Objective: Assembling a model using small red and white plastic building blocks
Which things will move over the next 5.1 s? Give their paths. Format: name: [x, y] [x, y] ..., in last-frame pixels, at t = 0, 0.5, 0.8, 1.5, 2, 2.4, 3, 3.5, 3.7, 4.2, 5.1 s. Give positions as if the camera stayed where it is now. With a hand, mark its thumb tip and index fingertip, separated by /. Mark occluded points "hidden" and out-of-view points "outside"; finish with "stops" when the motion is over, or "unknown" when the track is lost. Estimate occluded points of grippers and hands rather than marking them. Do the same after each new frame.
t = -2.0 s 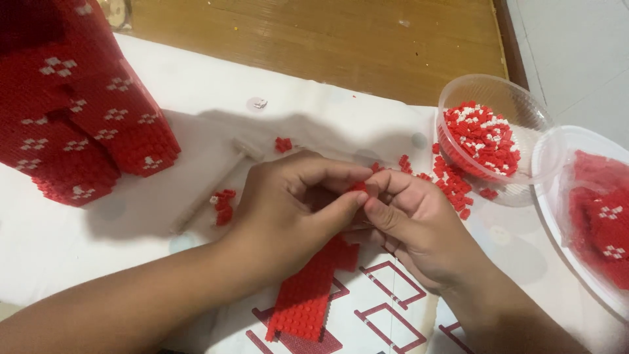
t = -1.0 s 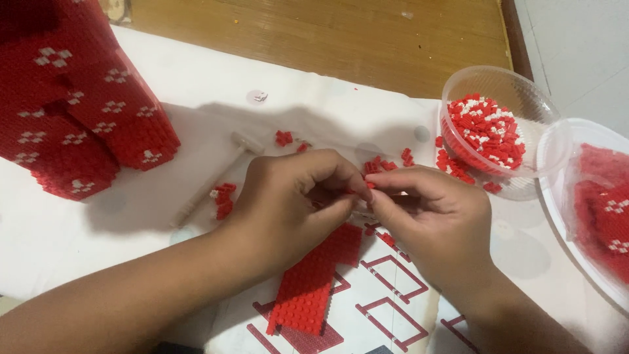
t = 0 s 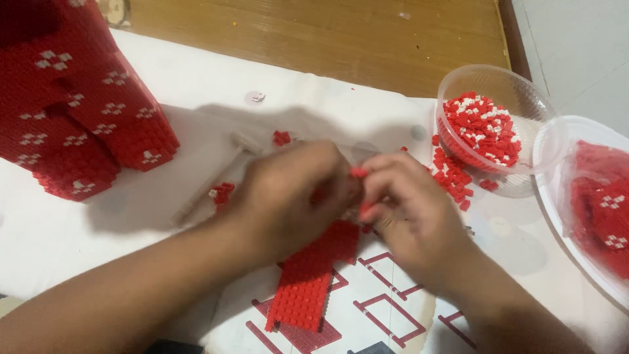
small red block strip: [359, 173] [355, 165] [363, 177] [373, 185] [376, 188] [379, 190] [387, 207] [391, 207] [387, 199] [410, 171] [363, 195]
left hand: [351, 183]/[331, 200] [354, 171]/[362, 151] [361, 186]/[367, 161] [370, 203]/[363, 188] [373, 202]/[366, 188] [371, 199]/[365, 190] [375, 210]/[375, 200] [380, 223]/[379, 205] [373, 206]/[374, 191] [405, 265]/[415, 255] [348, 201]/[363, 199]
right hand: [366, 204]/[367, 211] [366, 209]/[373, 202] [380, 189]/[376, 177] [379, 187]/[379, 177] [379, 192]/[384, 182] [381, 194]/[387, 184] [389, 207]/[395, 200] [388, 208]/[397, 203] [389, 207]/[395, 196] [409, 165]/[417, 174] [367, 188]/[360, 173]

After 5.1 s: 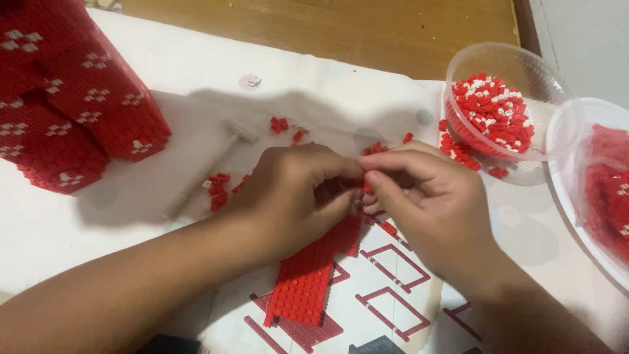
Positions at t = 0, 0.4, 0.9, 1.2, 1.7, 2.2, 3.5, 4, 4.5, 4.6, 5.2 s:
red studded block panel: [309, 268] [309, 268] [312, 263] [309, 259] [335, 202] [336, 180] [338, 176] [345, 181] stops
small red block strip: [367, 186] [407, 154] [428, 143] [447, 130] [441, 125] [382, 171] [382, 173] [384, 169] [386, 171] stops
left hand: [350, 193]/[366, 191] [351, 206]/[358, 197] [340, 266]/[329, 219] [340, 259]/[345, 207] [359, 192]/[355, 147] [321, 120]/[341, 126] [364, 179]/[339, 144] [346, 159]/[340, 144] [349, 160]/[339, 141] stops
right hand: [371, 178]/[364, 161] [418, 141]/[409, 136] [438, 134]/[438, 127] [459, 127]/[460, 118] [450, 127]/[451, 102] [387, 179]/[400, 157] [385, 184]/[403, 170] [390, 176]/[391, 167] [395, 175]/[394, 169] [396, 175]/[396, 169] [396, 172]/[400, 167]

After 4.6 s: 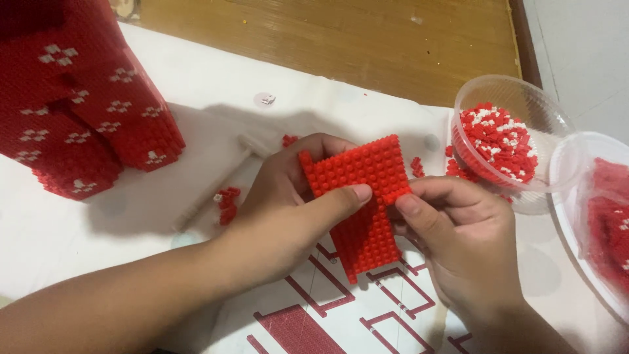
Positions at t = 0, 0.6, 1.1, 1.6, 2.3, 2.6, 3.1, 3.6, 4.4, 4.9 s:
red studded block panel: [360, 206] [361, 205] [363, 211] [366, 208] [369, 218] [374, 226] [376, 233] [381, 238] [375, 222] [375, 224]
small red block strip: [396, 195] [399, 193] [402, 198] [406, 201] [410, 209] [417, 215] [418, 213] [423, 215] [415, 215] [415, 217]
left hand: [366, 186]/[356, 170] [367, 187]/[356, 167] [369, 193]/[354, 178] [373, 194]/[365, 182] [362, 196]/[375, 162] [361, 189]/[383, 167] [362, 182]/[379, 169] [369, 181]/[386, 165] [381, 216]/[384, 166] [381, 214]/[388, 169]
right hand: [406, 200]/[406, 194] [406, 198]/[410, 192] [405, 204]/[408, 199] [410, 206]/[415, 199] [408, 217]/[421, 224] [413, 221]/[429, 229] [415, 217]/[434, 229] [422, 220]/[438, 231] [418, 219]/[431, 222] [416, 219]/[431, 227]

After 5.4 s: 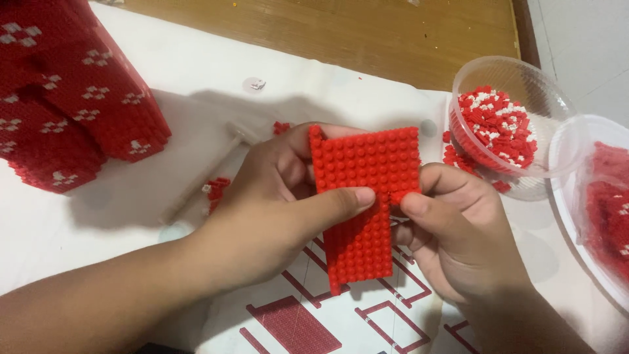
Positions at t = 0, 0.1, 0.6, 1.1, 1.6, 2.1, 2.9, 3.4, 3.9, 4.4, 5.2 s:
red studded block panel: [362, 205] [361, 206] [361, 211] [364, 213] [359, 209] [365, 222] [365, 223] [361, 217] [360, 212] [363, 202] [299, 113]
left hand: [368, 194]/[371, 148] [368, 195]/[371, 147] [372, 205]/[376, 151] [374, 209]/[378, 155] [368, 192]/[363, 175] [366, 199]/[373, 176] [365, 201]/[371, 176] [360, 176]/[372, 168] [368, 189]/[379, 158] [365, 172]/[385, 168] [286, 60]/[301, 72]
right hand: [407, 199]/[410, 199] [405, 199]/[411, 199] [403, 208]/[422, 212] [404, 213]/[426, 218] [403, 204]/[416, 213] [407, 216]/[424, 227] [405, 215]/[425, 225] [485, 213]/[426, 200] [403, 194]/[400, 186] [411, 179]/[423, 193] [337, 225]/[381, 209]

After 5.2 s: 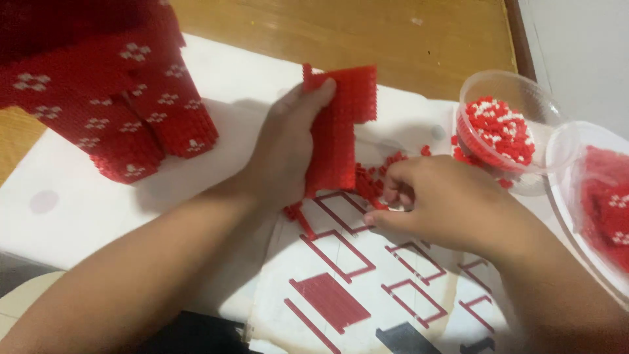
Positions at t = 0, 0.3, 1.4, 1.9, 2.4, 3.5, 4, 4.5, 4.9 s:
red studded block panel: [336, 127] [338, 136] [345, 214] [347, 182] [364, 150] [374, 169] stops
second small red block strip: hidden hidden [396, 214] [400, 218] [426, 176] hidden [405, 180] stops
left hand: [330, 84]/[340, 93] [321, 87]/[342, 100] [372, 139]/[353, 188] [340, 102]/[360, 153] [336, 105]/[348, 120] [400, 181]/[371, 139] [370, 158]/[367, 134] stops
right hand: [362, 225]/[402, 212] [374, 232]/[388, 227] [399, 225]/[399, 221] [407, 232]/[422, 230] [428, 188]/[417, 165] [399, 192]/[396, 178] [409, 185]/[413, 180] stops

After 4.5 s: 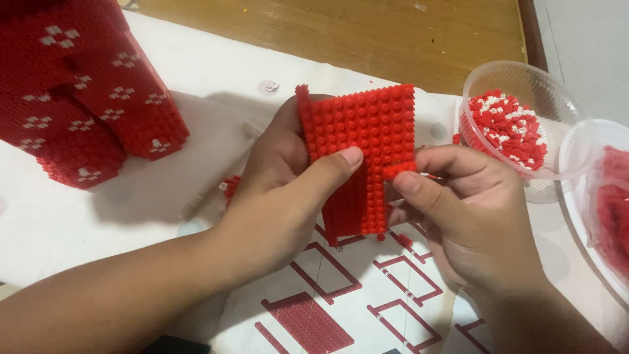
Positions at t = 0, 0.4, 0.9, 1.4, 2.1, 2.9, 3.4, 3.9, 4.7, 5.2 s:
right hand: [401, 179]/[406, 172] [401, 176]/[407, 168] [401, 175]/[403, 167] [401, 174]/[408, 168] [402, 171]/[409, 169] [405, 172]/[410, 168] [407, 178]/[419, 179] [409, 178]/[415, 173] stops

